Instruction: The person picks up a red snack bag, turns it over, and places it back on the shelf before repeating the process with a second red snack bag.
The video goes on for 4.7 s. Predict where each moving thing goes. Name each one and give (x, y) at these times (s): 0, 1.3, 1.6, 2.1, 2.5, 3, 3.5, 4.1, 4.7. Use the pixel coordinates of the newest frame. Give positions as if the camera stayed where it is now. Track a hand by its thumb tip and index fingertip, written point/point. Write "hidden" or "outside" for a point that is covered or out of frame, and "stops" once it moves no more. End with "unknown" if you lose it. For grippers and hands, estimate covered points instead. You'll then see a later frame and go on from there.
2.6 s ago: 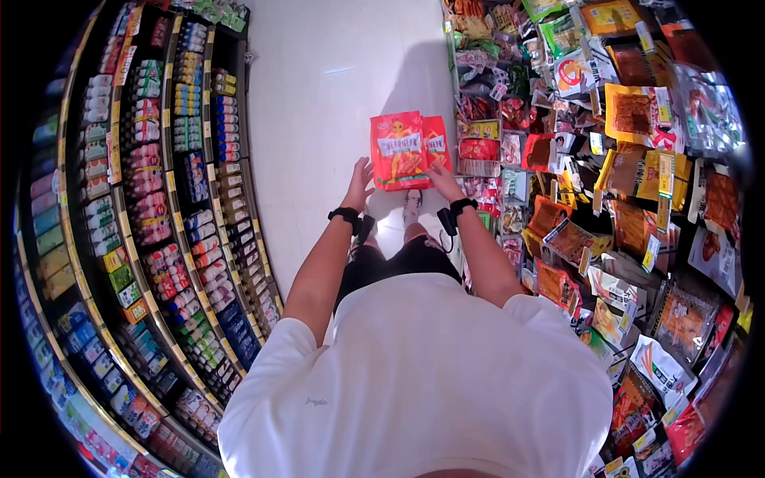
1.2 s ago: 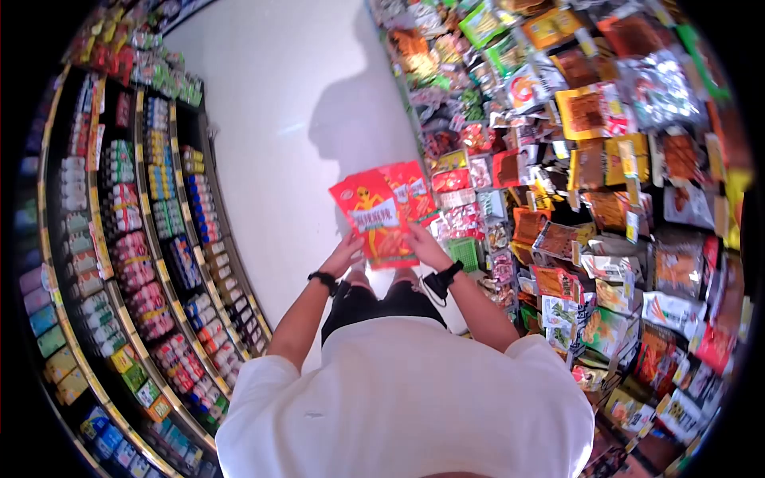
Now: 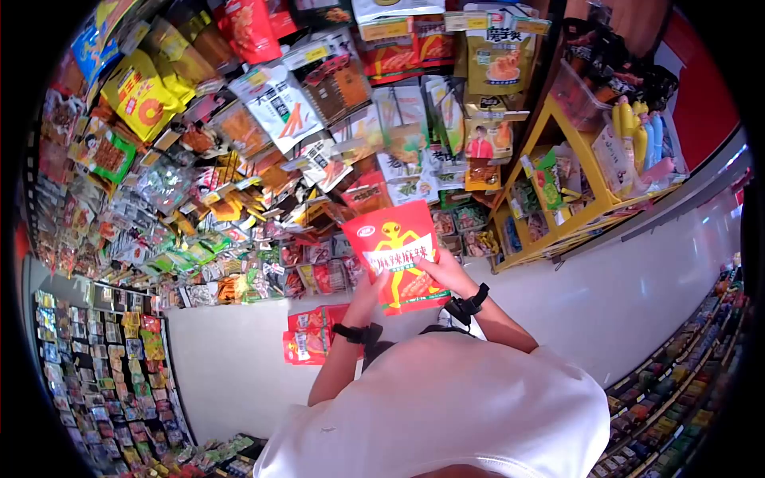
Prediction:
red snack bag: (398, 257) (392, 76) (397, 75) (393, 87) (396, 86) (398, 81) (400, 78) (400, 75) (399, 71)
left hand: (386, 269)/(389, 261) (376, 83)/(374, 79) (381, 84)/(377, 78) (377, 100)/(370, 93) (382, 94)/(377, 89) (368, 67)/(364, 65) (379, 47)/(364, 17) (374, 43)/(365, 9) (378, 44)/(363, 10)
right hand: (415, 257)/(412, 247) (410, 75)/(412, 76) (412, 71)/(414, 73) (410, 80)/(409, 77) (414, 76)/(413, 75) (416, 78)/(414, 78) (417, 71)/(415, 71) (416, 66)/(417, 74) (413, 60)/(413, 68)

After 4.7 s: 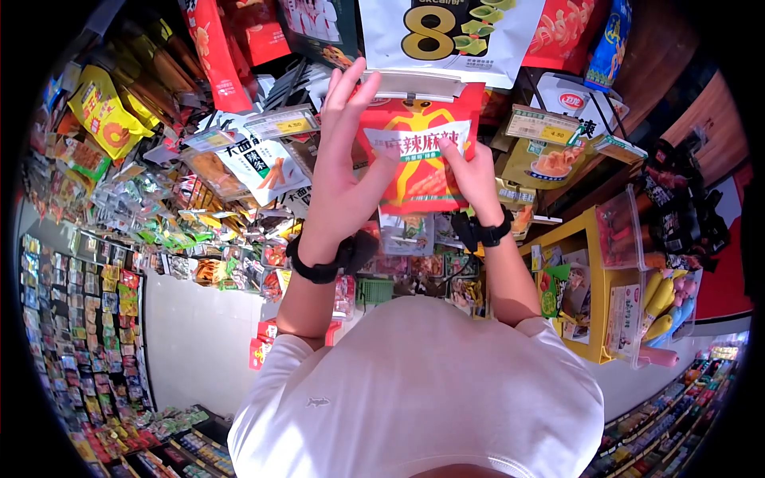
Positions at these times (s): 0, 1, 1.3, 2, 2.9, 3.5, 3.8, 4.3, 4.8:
red snack bag: (420, 146) (415, 113) stops
red snack bag: (259, 353) (259, 353) (259, 353) (259, 353) (259, 353) (259, 353) (268, 359) (239, 368) (209, 342)
clear price tag holder: (414, 85) (411, 108) stops
left hand: (389, 146)/(376, 74) (301, 263)/(302, 244) (313, 262)/(317, 235) (336, 301)/(331, 274) (268, 393)/(269, 385) (271, 377)/(274, 377) (272, 370)/(276, 373) (250, 377)/(251, 374) (221, 364)/(219, 355)
right hand: (442, 139)/(440, 145) (433, 142)/(446, 123) (442, 194)/(438, 191) (414, 269)/(409, 265) (299, 335)/(302, 334) (271, 349)/(275, 346) (280, 350)/(284, 344) (245, 361)/(243, 356) (213, 339)/(215, 340)

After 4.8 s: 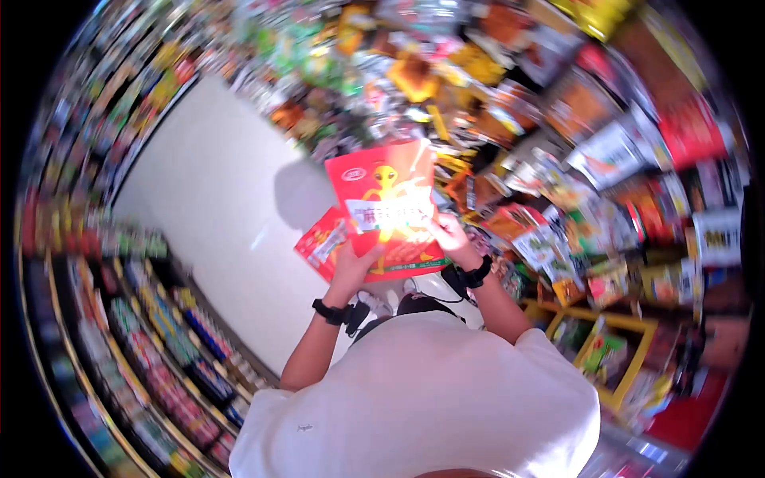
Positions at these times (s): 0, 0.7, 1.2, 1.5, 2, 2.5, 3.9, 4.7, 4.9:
red snack bag: (388, 212) (588, 276) (637, 268) (654, 263) (655, 261) (657, 246) (653, 216) stops
left hand: (379, 245)/(374, 232) (577, 290)/(572, 279) (633, 268)/(638, 245) (675, 257)/(688, 227) (693, 246)/(707, 212) (691, 245)/(708, 218) (601, 258)/(607, 246) (544, 291)/(548, 276) (494, 302)/(498, 286)
right hand: (422, 217)/(411, 218) (598, 298)/(588, 296) (629, 292)/(632, 282) (645, 283)/(647, 276) (646, 283)/(649, 278) (651, 267)/(653, 257) (648, 263)/(648, 261) (572, 285)/(571, 285) (528, 285)/(526, 283)

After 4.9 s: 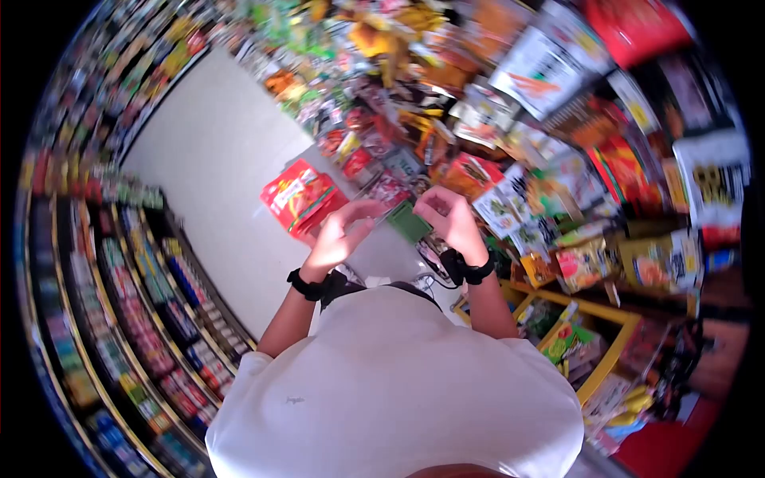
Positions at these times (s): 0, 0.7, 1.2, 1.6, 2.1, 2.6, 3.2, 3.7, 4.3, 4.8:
red snack bag: (295, 197) (295, 197) (295, 197) (292, 200) (289, 201) (238, 192) (260, 181) (389, 256) (502, 307) (568, 243)
left hand: (371, 219)/(379, 203) (237, 229)/(244, 220) (246, 210)/(255, 212) (273, 214)/(278, 218) (281, 207)/(280, 210) (224, 200)/(227, 196) (223, 203)/(232, 196) (353, 267)/(364, 256) (484, 319)/(489, 306) (555, 238)/(561, 223)
right hand: (418, 207)/(419, 205) (270, 184)/(272, 184) (284, 164)/(291, 176) (310, 194)/(313, 192) (298, 199)/(301, 194) (246, 188)/(246, 182) (257, 205)/(265, 193) (392, 291)/(397, 283) (498, 342)/(510, 330) (566, 270)/(574, 263)

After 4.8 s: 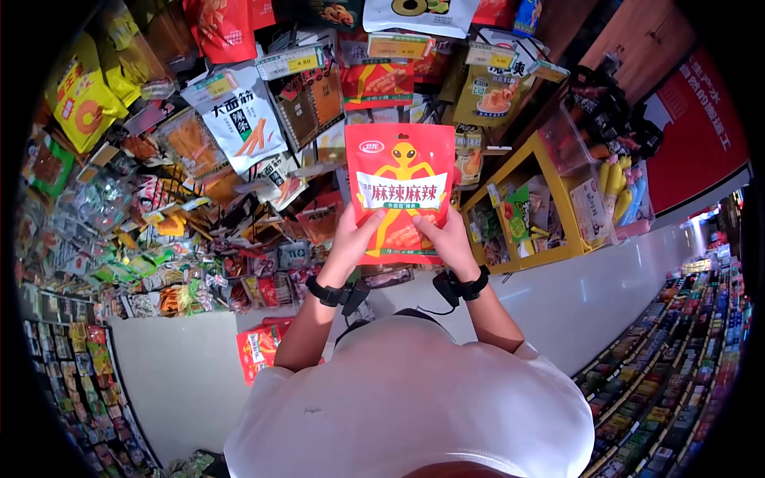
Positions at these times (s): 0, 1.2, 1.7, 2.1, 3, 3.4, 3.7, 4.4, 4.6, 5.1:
red snack bag: (400, 191) (385, 90) (383, 80) (382, 78) stops
left hand: (381, 209)/(376, 191) (372, 102)/(365, 93) (368, 70)/(364, 64) (365, 74)/(362, 71) (330, 208)/(329, 185) (332, 255)/(332, 235) (320, 325)/(319, 305) (272, 437)/(268, 417) (266, 438)/(265, 420) (247, 402)/(253, 393)
right hand: (417, 214)/(419, 198) (404, 103)/(403, 94) (393, 75)/(395, 69) (392, 73)/(394, 67) (427, 185)/(430, 177) (414, 218)/(409, 202) (372, 269)/(359, 254) (283, 375)/(270, 361) (269, 382)/(258, 368) (240, 354)/(241, 346)

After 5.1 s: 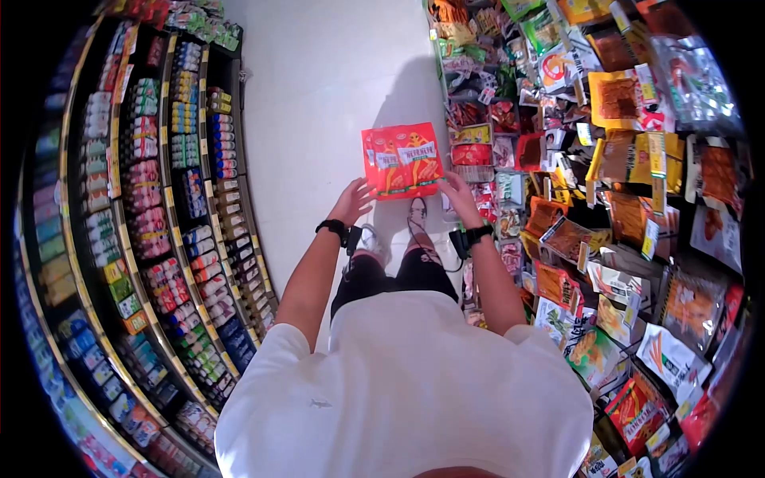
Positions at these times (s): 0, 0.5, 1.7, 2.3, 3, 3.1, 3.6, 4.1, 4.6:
red snack bag: (417, 153) (416, 157) (422, 185) (463, 293) (521, 383) (532, 389) (594, 406) (607, 413) (621, 399)
left hand: (360, 175)/(370, 176) (399, 166)/(399, 169) (383, 216)/(389, 203) (442, 326)/(453, 314) (508, 416)/(515, 404) (522, 421)/(529, 410) (593, 427)/(597, 419) (612, 429)/(614, 422) (621, 424)/(623, 417)
right hand: (438, 179)/(443, 171) (432, 168)/(444, 166) (418, 234)/(425, 217) (448, 361)/(466, 346) (501, 432)/(510, 424) (512, 436)/(522, 429) (576, 436)/(580, 430) (595, 437)/(597, 431) (607, 431)/(609, 424)

